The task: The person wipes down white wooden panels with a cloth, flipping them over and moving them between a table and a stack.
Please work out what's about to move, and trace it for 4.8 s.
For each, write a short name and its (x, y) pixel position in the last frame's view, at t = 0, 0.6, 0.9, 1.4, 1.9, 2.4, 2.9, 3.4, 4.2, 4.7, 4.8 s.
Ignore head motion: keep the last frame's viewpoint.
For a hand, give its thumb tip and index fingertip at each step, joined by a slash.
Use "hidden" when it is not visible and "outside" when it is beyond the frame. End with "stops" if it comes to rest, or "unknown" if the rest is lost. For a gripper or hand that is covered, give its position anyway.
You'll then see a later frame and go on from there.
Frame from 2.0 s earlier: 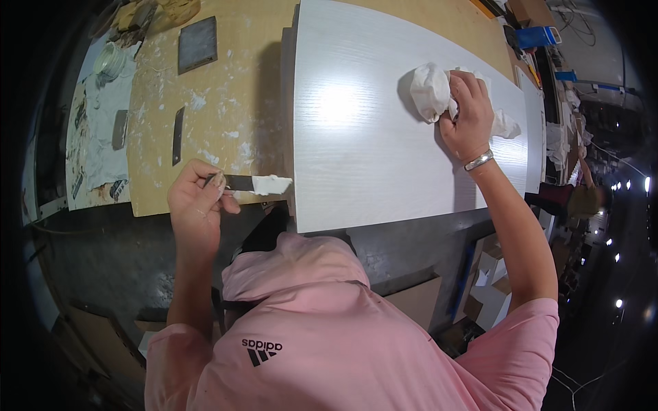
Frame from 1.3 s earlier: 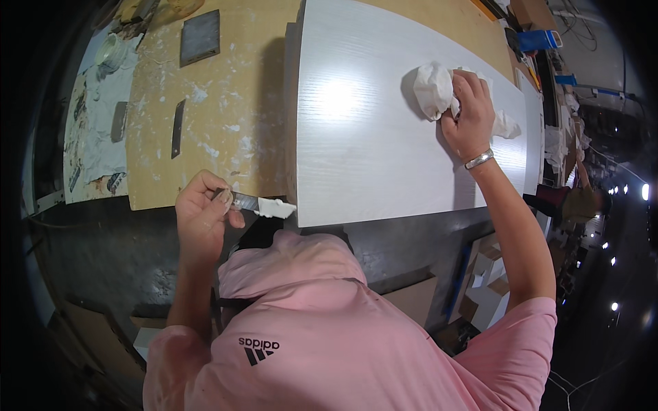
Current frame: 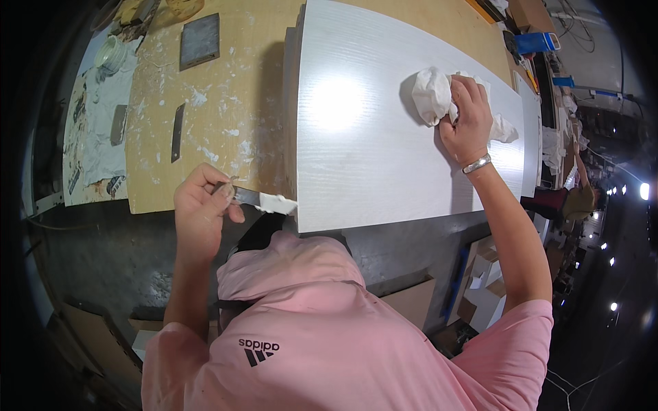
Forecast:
metal putty blade with white filler: (257, 198) (177, 136) (101, 137) (104, 66) (107, 57) stops
white wiping cloth: (448, 101) (449, 104) (450, 102) (449, 103) (447, 107) (377, 51) (272, 66) (315, 58) (342, 99) (295, 44) (352, 96)
left hand: (226, 185)/(225, 183) (156, 146)/(155, 140) (95, 147)/(95, 144) (96, 62)/(96, 61) (158, 26)/(158, 22) (354, 95)/(371, 25) (314, 94)/(303, 49) (342, 86)/(335, 54) (383, 105)/(374, 66) (290, 84)/(296, 56) (323, 130)/(350, 115)
right hand: (447, 111)/(445, 87) (451, 115)/(447, 89) (449, 113)/(446, 87) (446, 113)/(443, 85) (446, 119)/(446, 90) (433, 42)/(400, 21) (414, 69)/(411, 40) (411, 69)/(409, 40) (418, 72)/(412, 46) (411, 75)/(409, 46) (406, 72)/(405, 41)

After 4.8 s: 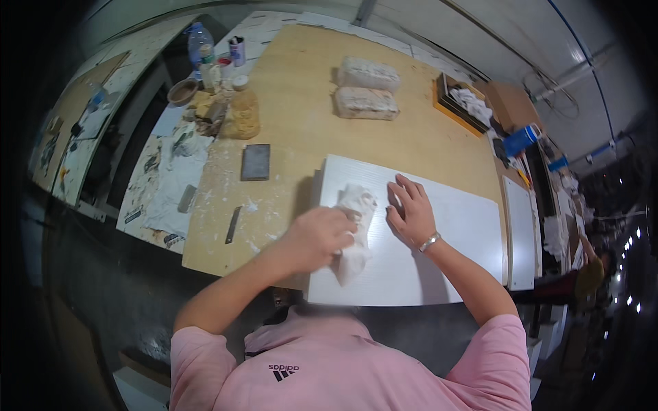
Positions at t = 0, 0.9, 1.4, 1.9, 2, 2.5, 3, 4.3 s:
white wiping cloth: (353, 228) (299, 175) (269, 294) (255, 218) (290, 237) (356, 229) (295, 151) (483, 284)
left hand: (333, 248)/(350, 240) (289, 166)/(311, 159) (265, 286)/(270, 281) (250, 218)/(256, 207) (284, 245)/(291, 228) (327, 237)/(353, 229) (293, 145)/(298, 127) (472, 291)/(488, 285)
right hand: (394, 209)/(393, 186) (398, 211)/(397, 194) (397, 209)/(397, 192) (397, 211)/(397, 189) (396, 211)/(397, 190) (398, 212)/(397, 195) (397, 215)/(397, 193) (418, 305)/(421, 287)

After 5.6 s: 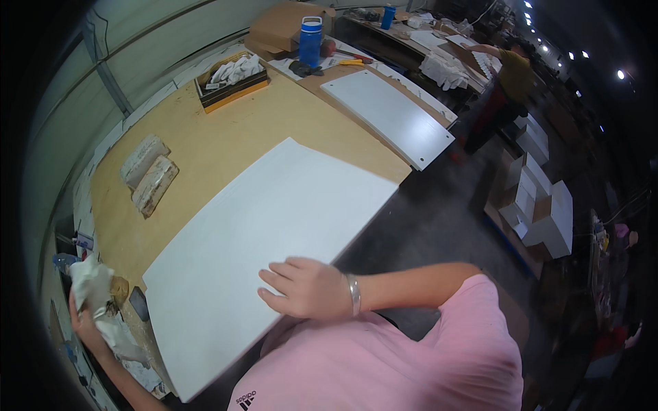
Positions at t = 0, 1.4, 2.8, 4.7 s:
white wiping cloth: (101, 303) (261, 214) (124, 303) (274, 225)
left hand: (85, 306)/(76, 287) (278, 239)/(273, 213) (124, 310)/(121, 305) (310, 269)/(292, 235)
right hand: (285, 300)/(269, 288) (230, 167)/(251, 174) (225, 173)/(258, 170) (223, 189)/(238, 178)

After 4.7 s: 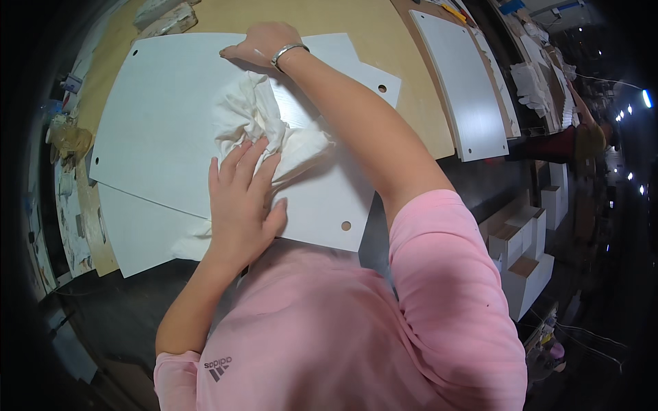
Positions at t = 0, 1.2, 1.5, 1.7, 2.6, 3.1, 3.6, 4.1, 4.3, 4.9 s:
white wiping cloth: (262, 132) (285, 162) (288, 162) (287, 163) (334, 148) (234, 260) (280, 245) (335, 199) (413, 156) (447, 131)
white wooden panel: (226, 139) (242, 149) (243, 149) (243, 149) (251, 144) (265, 134) (264, 117) (394, 63) (476, 63) (496, 89)
left hand: (280, 208)/(277, 157) (319, 233)/(308, 186) (319, 231)/(308, 188) (320, 231)/(310, 188) (335, 192)/(339, 157) (227, 290)/(229, 286) (259, 238)/(269, 239) (332, 187)/(330, 178) (410, 155)/(411, 153) (445, 127)/(445, 129)
right hand: (226, 58)/(253, 53) (219, 51)/(243, 48) (222, 50)/(245, 48) (221, 51)/(245, 49) (218, 54)/(244, 47) (217, 62)/(254, 61) (217, 65)/(251, 64) (353, 13)/(363, 28) (444, 40)/(445, 57) (484, 87)/(481, 95)

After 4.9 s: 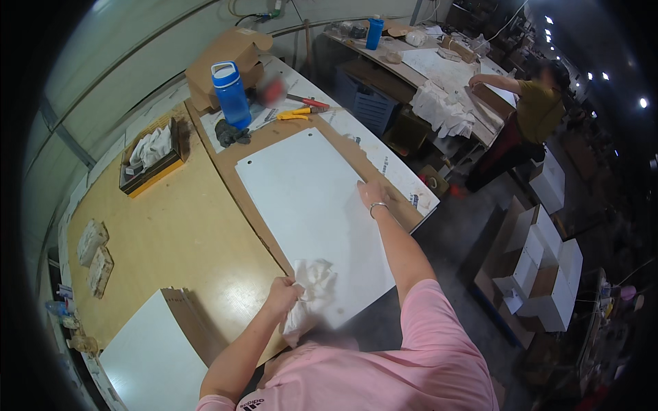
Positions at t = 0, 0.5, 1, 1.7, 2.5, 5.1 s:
white wiping cloth: (309, 291) (314, 310) (345, 334) (314, 325) (178, 387) (128, 388)
white wooden panel: (319, 224) (316, 215) (318, 223) (314, 216) (282, 243) (282, 243)
left hand: (302, 290)/(308, 289) (307, 313)/(308, 317) (343, 327)/(342, 332) (298, 325)/(301, 308) (157, 380)/(160, 372) (138, 400)/(129, 394)
right hand: (357, 183)/(364, 190) (361, 200)/(371, 198) (358, 204)/(370, 201) (351, 205)/(360, 189) (245, 368)/(243, 354) unknown

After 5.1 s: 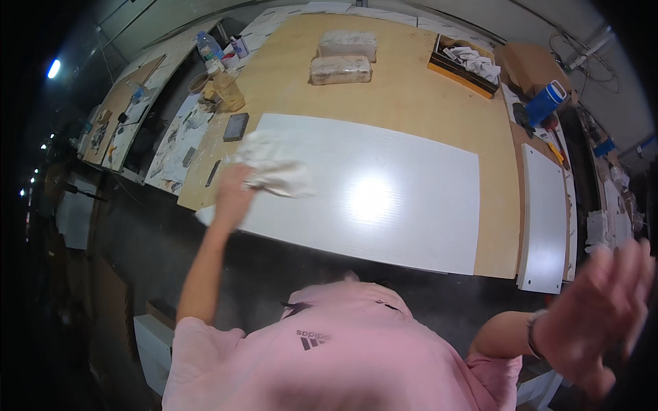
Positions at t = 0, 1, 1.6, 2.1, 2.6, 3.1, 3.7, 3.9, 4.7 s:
white wiping cloth: (267, 170) (434, 150) (465, 217) (235, 109) (178, 145) (464, 236) (457, 237) (369, 105) (394, 200)
white wooden panel: (355, 195) (355, 195) (355, 195) (367, 198) (390, 145) (382, 176) (373, 179) (374, 189) (374, 189)
left hand: (261, 190)/(257, 175) (432, 172)/(443, 163) (437, 201)/(457, 196) (225, 98)/(224, 92) (162, 142)/(161, 140) (399, 252)/(417, 236) (416, 229)/(435, 214) (365, 140)/(368, 112) (350, 213)/(363, 196)

